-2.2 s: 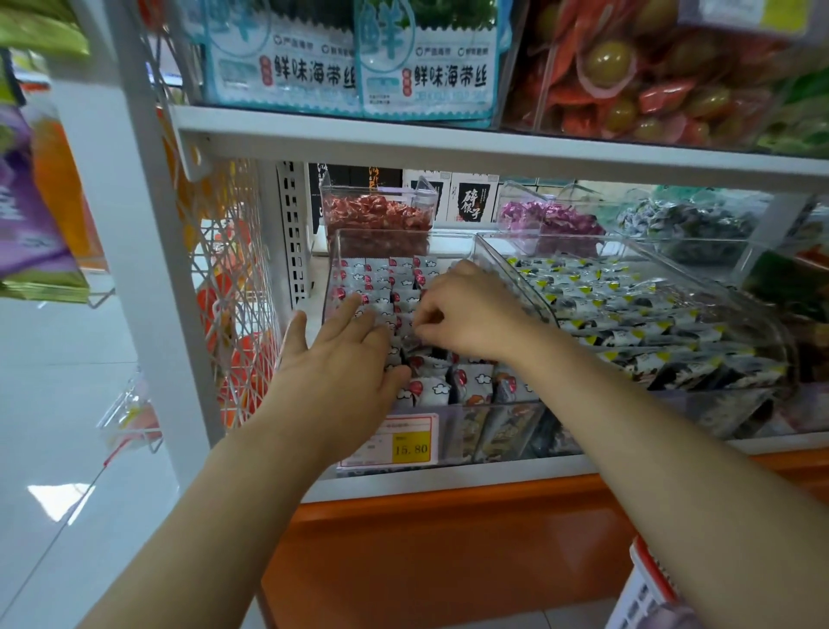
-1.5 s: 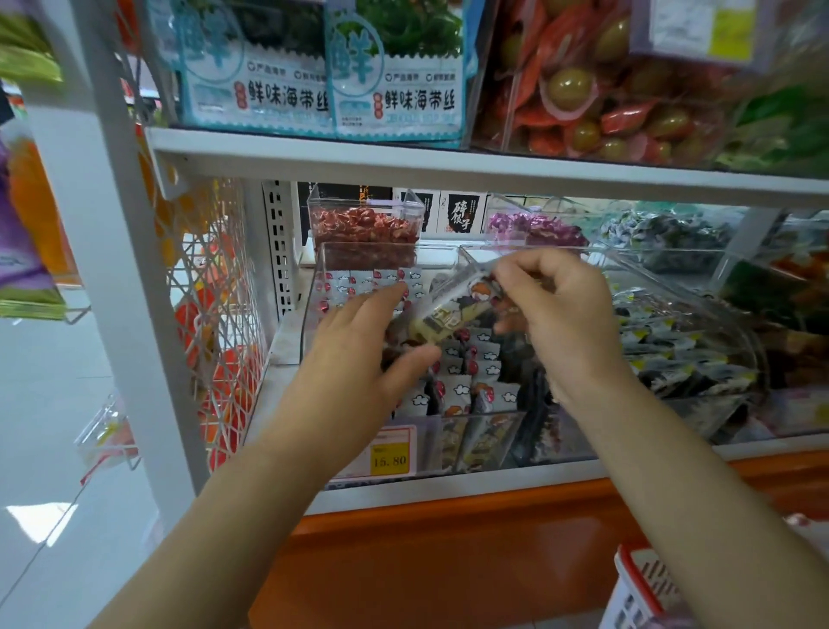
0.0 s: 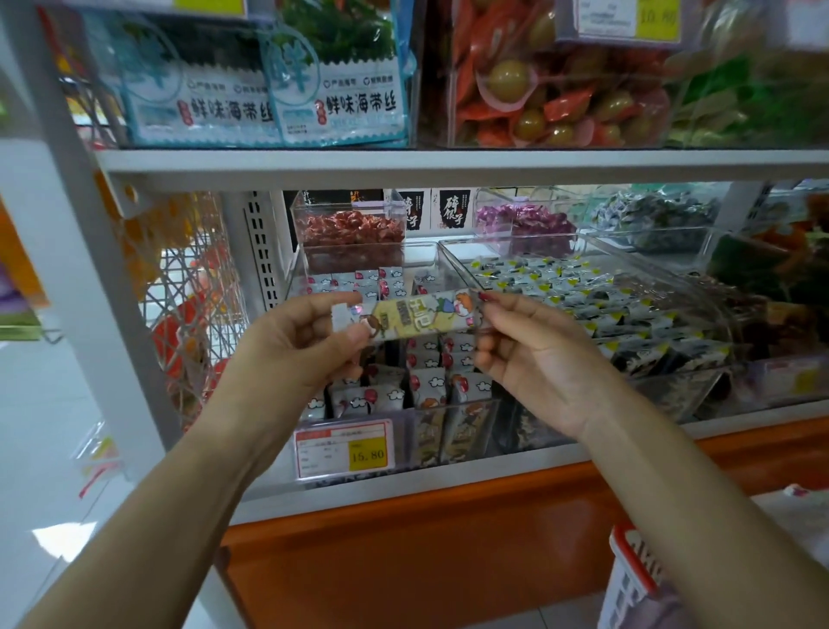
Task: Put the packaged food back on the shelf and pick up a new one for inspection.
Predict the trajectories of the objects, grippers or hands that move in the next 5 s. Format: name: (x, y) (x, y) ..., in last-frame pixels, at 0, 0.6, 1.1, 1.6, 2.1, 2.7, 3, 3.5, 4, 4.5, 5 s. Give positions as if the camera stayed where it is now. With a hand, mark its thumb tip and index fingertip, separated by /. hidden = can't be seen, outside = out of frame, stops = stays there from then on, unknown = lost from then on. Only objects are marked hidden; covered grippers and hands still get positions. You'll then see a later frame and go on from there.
cartoon-printed snack bar packet: (412, 316) (430, 326) (418, 325) (432, 353) (409, 328) (391, 331) (367, 351) hidden hidden hidden hidden
cartoon-printed snack bar packet: hidden hidden hidden hidden hidden hidden hidden (360, 324) (424, 300) (424, 317) (431, 320)
left hand: (362, 332)/(370, 294) (368, 322)/(397, 323) (361, 342)/(379, 295) (399, 340)/(397, 335) (350, 298)/(372, 317) (365, 374)/(374, 345) (342, 364)/(347, 325) (336, 351)/(340, 318) (367, 311)/(359, 279) (354, 302)/(372, 326) (371, 336)/(383, 323)
right hand: (477, 318)/(471, 302) (494, 304)/(491, 304) (469, 317)/(453, 288) (456, 311)/(456, 332) (437, 340)/(434, 288) (366, 336)/(384, 305) (370, 341)/(358, 343) (360, 328)/(364, 324) (476, 268)/(474, 276) (487, 311)/(481, 321) (484, 312)/(487, 313)

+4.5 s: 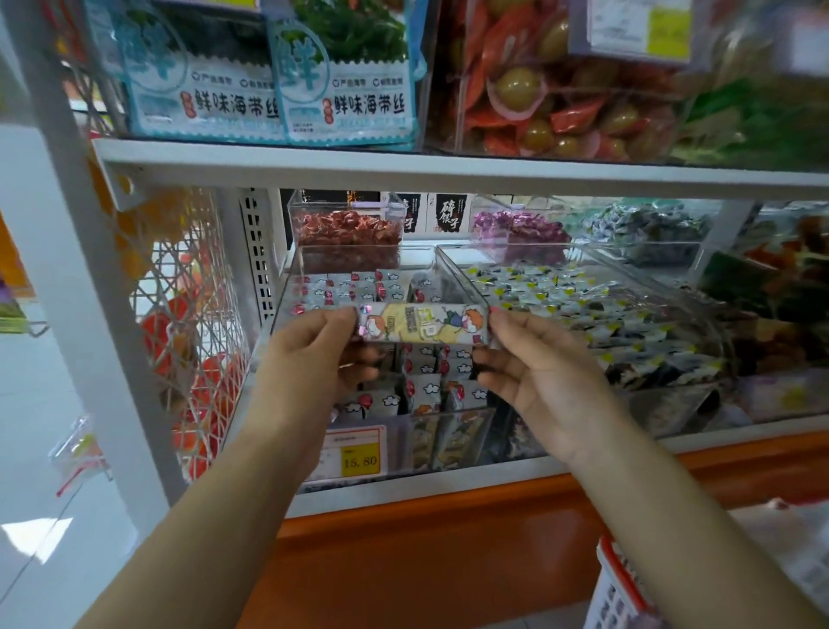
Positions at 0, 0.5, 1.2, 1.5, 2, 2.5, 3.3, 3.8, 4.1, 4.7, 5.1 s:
cartoon-printed snack bar packet: (422, 323) (429, 326) (438, 351) (418, 372) (409, 351) (464, 304) (385, 311) (365, 344) hidden hidden hidden
cartoon-printed snack bar packet: hidden hidden hidden hidden hidden hidden hidden hidden (357, 308) (425, 298) (411, 326)
left hand: (351, 305)/(369, 331) (367, 340)/(380, 328) (399, 342)/(399, 327) (376, 324)/(378, 360) (374, 321)/(385, 347) (393, 328)/(392, 294) (389, 359)/(379, 346) (355, 354)/(339, 331) (359, 353)/(341, 335) (357, 313)/(347, 268) (347, 305)/(370, 329)
right hand: (485, 319)/(479, 329) (482, 319)/(485, 321) (473, 316)/(467, 339) (454, 328)/(446, 333) (437, 341)/(429, 310) (490, 296)/(494, 288) (358, 323)/(369, 302) (385, 316)/(356, 325) (362, 309)/(355, 307) (479, 272)/(473, 276) (477, 327)/(466, 322)

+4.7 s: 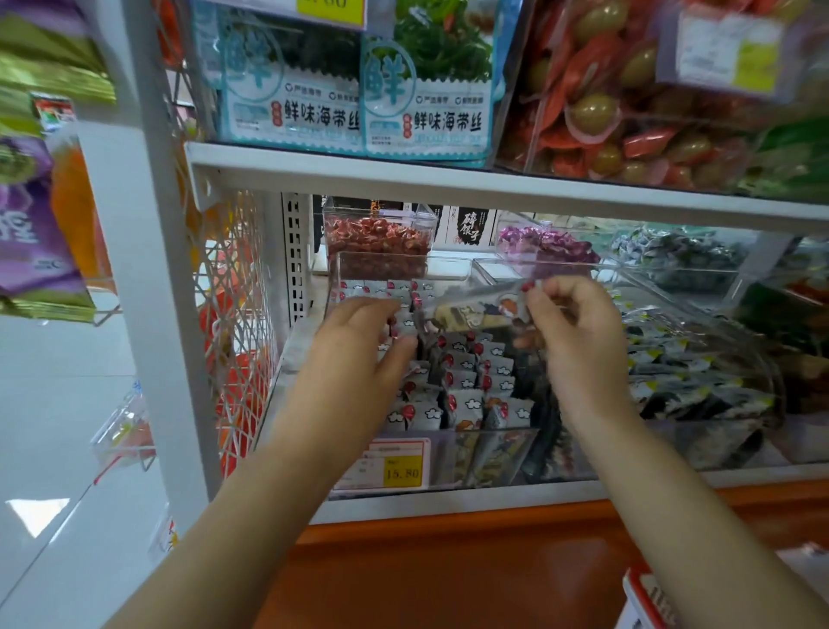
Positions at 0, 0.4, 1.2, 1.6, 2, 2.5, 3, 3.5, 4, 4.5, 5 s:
cartoon-printed snack bar packet: (475, 311) (465, 339) (496, 335) (483, 342) (484, 358) (490, 376) (464, 390) (479, 388) (513, 309) (508, 308) (421, 314)
left hand: (410, 322)/(400, 276) (400, 313)/(422, 340) (436, 353)/(440, 350) (428, 342)/(430, 346) (437, 347)/(441, 314) (469, 364)/(452, 346) (433, 355)/(418, 381) (449, 377)/(447, 360) (422, 325)/(416, 307) (432, 348)/(410, 368) (427, 361)/(427, 349)
right hand: (532, 289)/(527, 293) (533, 345)/(523, 339) (560, 336)/(555, 337) (539, 344)/(536, 339) (520, 352)/(510, 331) (520, 339)/(518, 363) (497, 355)/(496, 372) (513, 353)/(502, 369) (539, 303)/(544, 286) (520, 315)/(531, 283) (411, 319)/(416, 293)

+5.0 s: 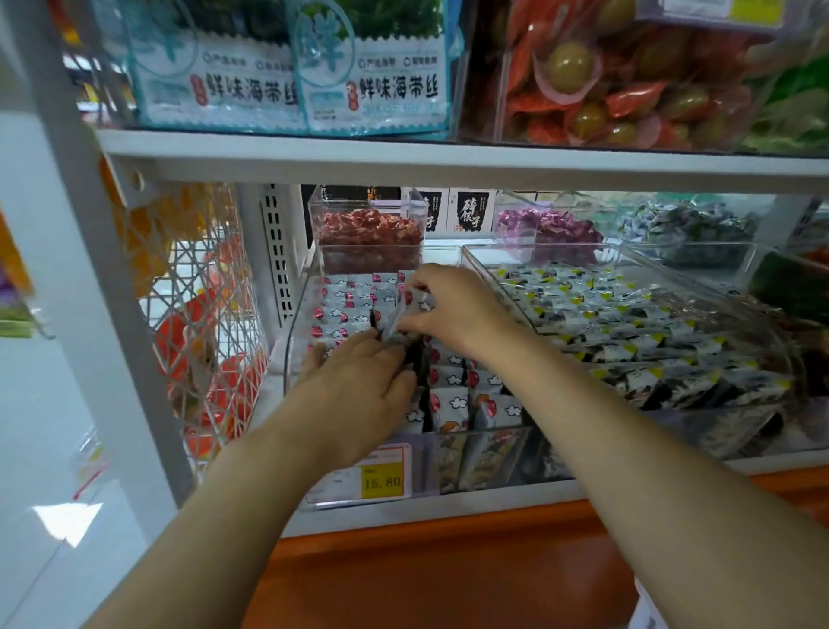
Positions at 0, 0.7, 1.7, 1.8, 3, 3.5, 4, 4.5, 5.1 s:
cartoon-printed snack bar packet: hidden (384, 300) (453, 301) (463, 326) (471, 330) (465, 352) (470, 380) (466, 374) (444, 343)
left hand: (410, 360)/(413, 346) (410, 364)/(390, 349) (373, 330)/(377, 304) (386, 323)/(402, 333) (403, 324)/(410, 336) (419, 336)/(422, 315) (440, 355)/(427, 366) (442, 375)/(430, 359) (400, 325)/(418, 331)
right hand: (395, 314)/(401, 287) (382, 300)/(382, 293) (503, 259)/(504, 268) (524, 287)/(519, 296) (531, 336)/(529, 322) (503, 332)/(501, 311) (496, 335)/(497, 360) (498, 328)/(492, 355) (481, 345)/(473, 307)

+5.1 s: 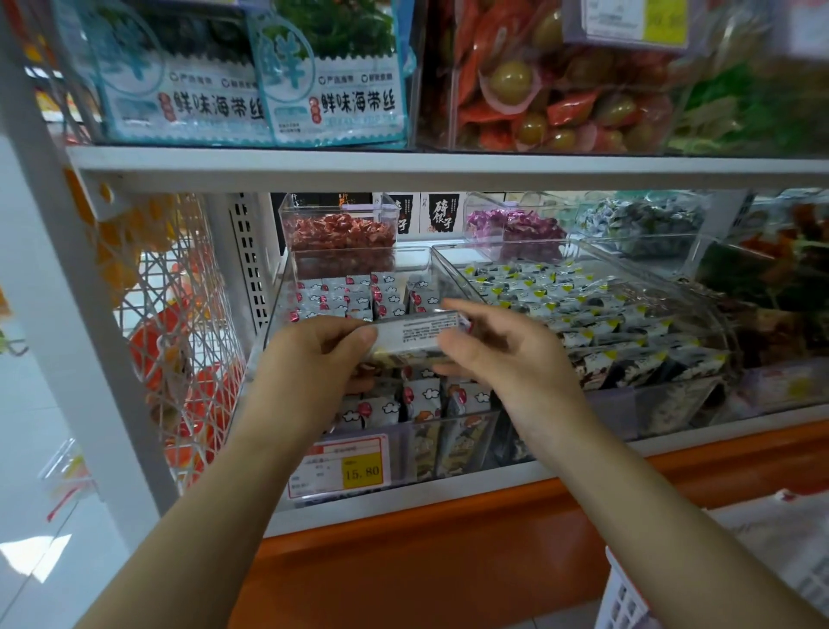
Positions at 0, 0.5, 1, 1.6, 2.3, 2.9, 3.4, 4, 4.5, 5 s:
cartoon-printed snack bar packet: (412, 337) (463, 298) (457, 298) (368, 293) (367, 311) hidden hidden hidden hidden hidden
cartoon-printed snack bar packet: hidden hidden hidden hidden hidden (363, 297) (385, 272) (433, 313) (448, 311) (438, 322)
left hand: (370, 323)/(387, 327) (394, 328)/(370, 333) (399, 359)/(377, 338) (362, 365)/(381, 337) (374, 346)/(357, 339) (372, 348)/(355, 341) (352, 322)/(349, 301) (368, 310)/(386, 330) (388, 322)/(390, 337) (405, 328)/(397, 315)
right hand: (445, 336)/(437, 302) (485, 282)/(498, 266) (475, 284)/(487, 268) (343, 303)/(366, 297) (376, 298)/(356, 306) (363, 284)/(367, 293) (412, 233)/(409, 242) (492, 312)/(488, 311) (509, 311)/(512, 306) (486, 313)/(483, 299)

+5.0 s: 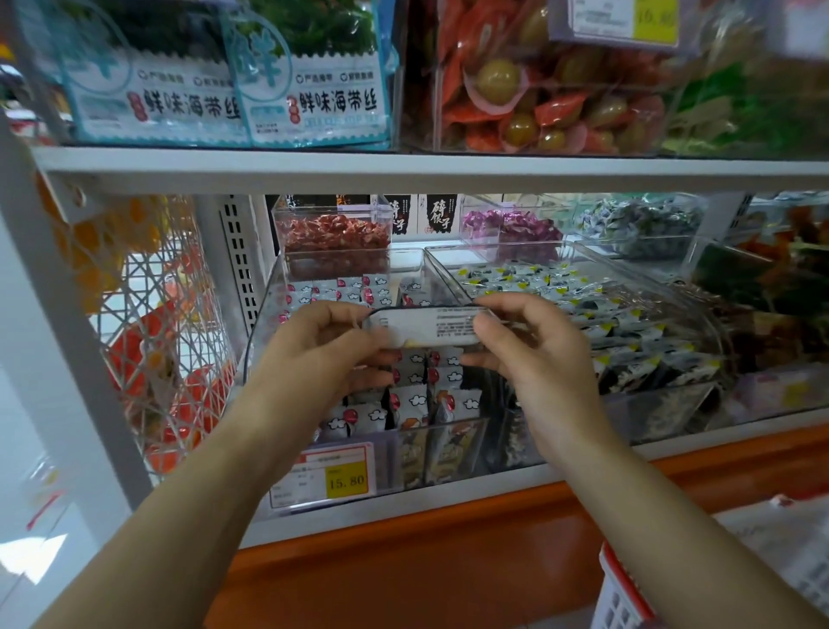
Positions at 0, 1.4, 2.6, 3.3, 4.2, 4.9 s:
cartoon-printed snack bar packet: (425, 327) (424, 361) (447, 286) (371, 258) hidden hidden
cartoon-printed snack bar packet: hidden hidden hidden hidden (352, 289) (416, 306)
left hand: (390, 333)/(382, 320) (397, 352)/(392, 333) (381, 314)/(367, 320) (368, 331)/(355, 345) (364, 342)/(359, 310) (360, 314)/(345, 283)
right hand: (475, 318)/(471, 303) (465, 329)/(450, 347) (458, 274)/(481, 255) (371, 244)/(382, 229) (346, 286)/(351, 281) (464, 281)/(463, 285)

